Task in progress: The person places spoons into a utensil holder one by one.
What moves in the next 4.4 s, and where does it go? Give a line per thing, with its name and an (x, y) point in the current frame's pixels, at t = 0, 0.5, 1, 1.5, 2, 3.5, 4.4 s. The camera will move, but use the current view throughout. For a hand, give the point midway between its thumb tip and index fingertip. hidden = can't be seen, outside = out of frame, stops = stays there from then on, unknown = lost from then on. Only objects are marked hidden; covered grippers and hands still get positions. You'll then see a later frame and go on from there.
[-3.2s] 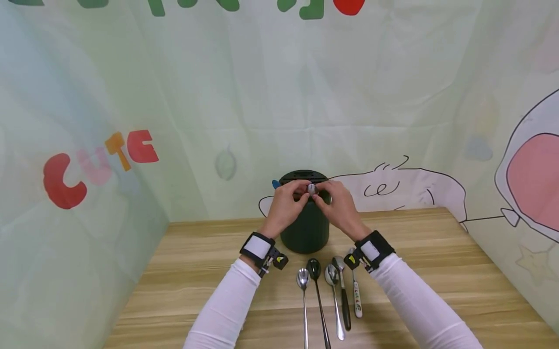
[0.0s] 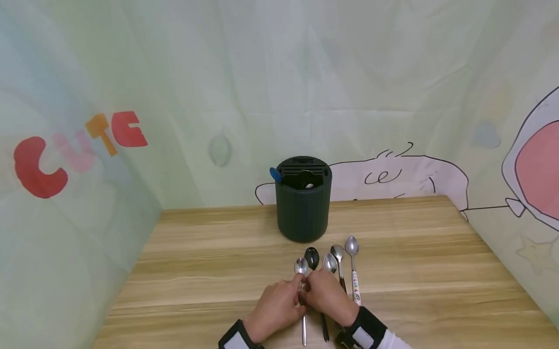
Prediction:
long thin silver spoon: (303, 298) (303, 298) (304, 300) (304, 289) (299, 280) (299, 237) (301, 195)
left hand: (294, 292) (292, 296) (295, 297) (295, 286) (291, 277) unknown
right hand: (292, 290) (293, 295) (293, 298) (293, 283) (290, 275) (285, 231) (289, 187)

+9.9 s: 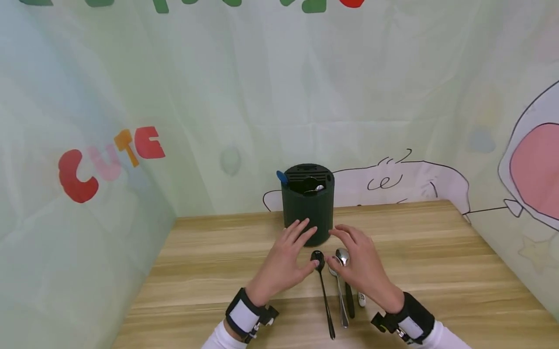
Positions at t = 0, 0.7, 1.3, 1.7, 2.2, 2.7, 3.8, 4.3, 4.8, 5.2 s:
long black spoon: (325, 293) (325, 293) (325, 293) (324, 293) (318, 295) (318, 296) (310, 269) (316, 253) (314, 252) (309, 236)
left hand: (306, 244) (310, 259) (312, 280) (311, 286) (307, 290) (306, 292) (291, 235) (300, 242) (304, 248) (299, 235)
right hand: (317, 243) (315, 264) (315, 290) (315, 304) (318, 303) (319, 303) (312, 283) (310, 269) (305, 269) (304, 238)

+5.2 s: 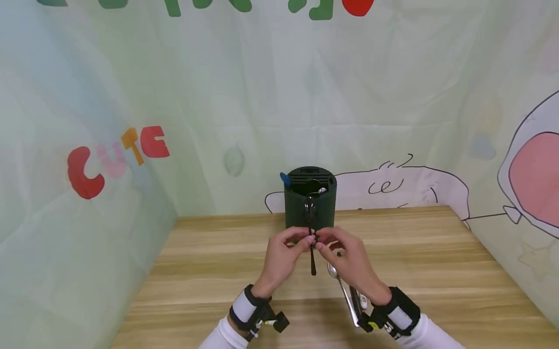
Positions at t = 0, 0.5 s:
long black spoon: (312, 238) (312, 216)
left hand: (302, 236) (302, 220)
right hand: (306, 239) (303, 216)

